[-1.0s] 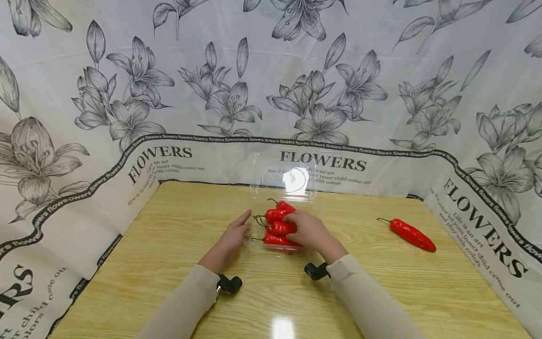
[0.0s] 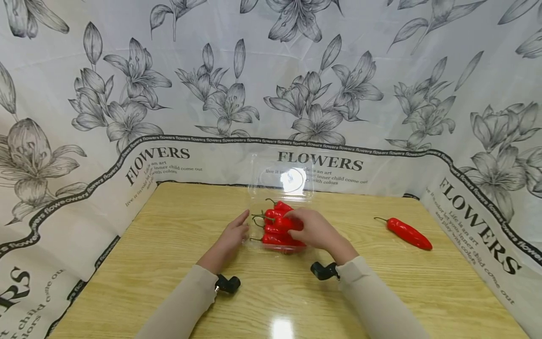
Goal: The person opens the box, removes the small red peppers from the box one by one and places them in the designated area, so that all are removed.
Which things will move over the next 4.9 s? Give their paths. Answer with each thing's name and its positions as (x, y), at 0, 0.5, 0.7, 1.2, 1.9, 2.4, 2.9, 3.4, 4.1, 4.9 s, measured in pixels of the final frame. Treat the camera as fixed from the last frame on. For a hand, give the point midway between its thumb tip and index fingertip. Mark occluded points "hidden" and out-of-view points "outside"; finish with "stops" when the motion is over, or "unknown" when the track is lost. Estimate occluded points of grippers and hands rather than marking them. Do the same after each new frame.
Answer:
red pepper: (290, 224) (302, 219) (310, 217) (331, 218) (355, 220) (374, 225) (389, 230) (398, 234) (406, 239) (406, 239)
right hand: (295, 225) (306, 219) (314, 218) (335, 217) (359, 221) (376, 225) (392, 230) (401, 234) (411, 238) (408, 237)

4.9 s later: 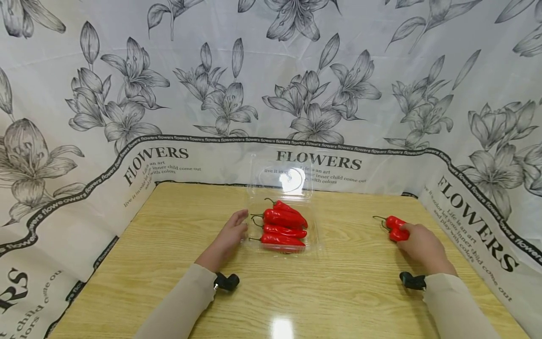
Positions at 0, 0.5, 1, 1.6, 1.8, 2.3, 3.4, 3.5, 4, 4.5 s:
red pepper: (404, 237) (419, 247) stops
right hand: (407, 235) (379, 221) (361, 215) (337, 212) (331, 212) (313, 213) (289, 218) stops

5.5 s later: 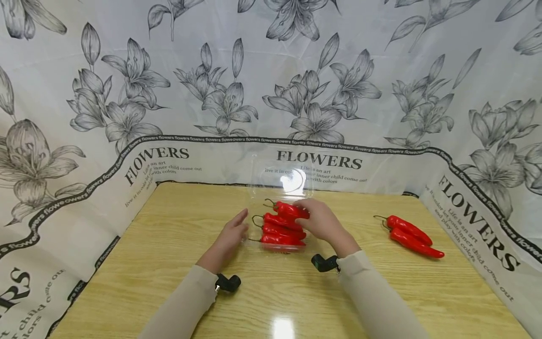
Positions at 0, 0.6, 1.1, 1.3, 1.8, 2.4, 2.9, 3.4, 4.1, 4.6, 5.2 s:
red pepper: (294, 212) (317, 210) (342, 212) (351, 212) (370, 213) (385, 217) (398, 220) (409, 224) (412, 226) stops
right hand: (302, 213) (323, 210) (349, 210) (357, 211) (377, 212) (392, 216) (406, 218) (418, 223) (422, 225) stops

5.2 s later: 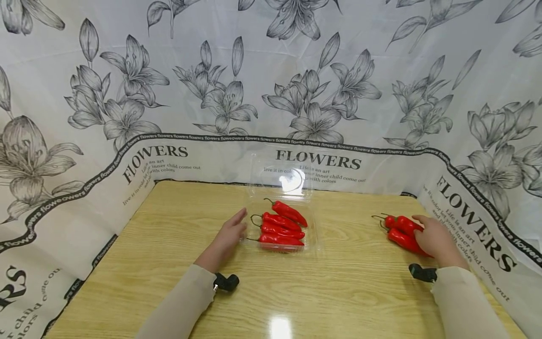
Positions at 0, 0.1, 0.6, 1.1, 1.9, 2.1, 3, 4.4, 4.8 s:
right hand: (421, 224) (418, 221) (398, 206) (369, 196) (332, 194) (324, 195) (302, 203) (297, 212) (297, 209)

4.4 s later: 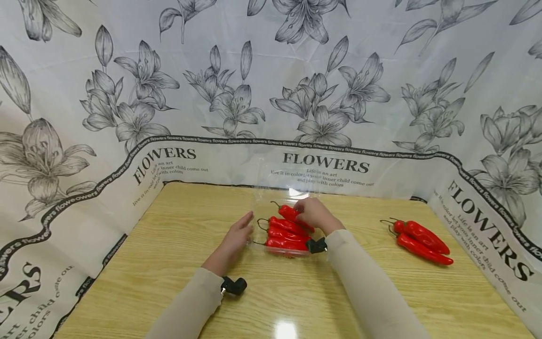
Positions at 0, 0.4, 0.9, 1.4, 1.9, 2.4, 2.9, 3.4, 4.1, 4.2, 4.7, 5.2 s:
red pepper: (295, 217) (295, 215) (297, 206) (292, 234) (293, 233) (297, 225) (308, 216) (331, 219) (372, 231) (377, 233) (400, 241) (415, 251)
right hand: (304, 215) (304, 212) (307, 202) (300, 215) (298, 234) (299, 228) (313, 220) (335, 221) (376, 232) (380, 234) (404, 244) (420, 252)

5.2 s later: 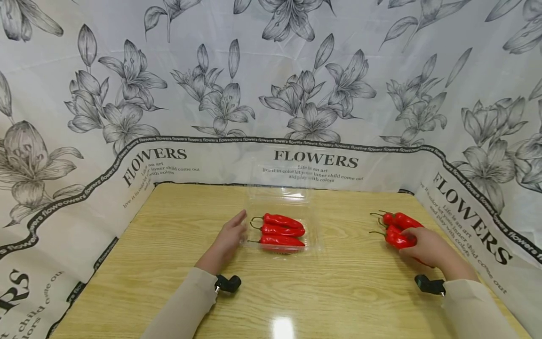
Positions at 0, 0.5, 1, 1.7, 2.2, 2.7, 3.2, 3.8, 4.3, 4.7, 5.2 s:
red pepper: (402, 241) (407, 246) (407, 246) (406, 246) (409, 249) (413, 254) stops
right hand: (408, 243) (411, 247) (410, 249) (408, 247) (381, 232) (351, 225) (321, 224) (301, 228) (291, 234) (288, 239) (286, 240)

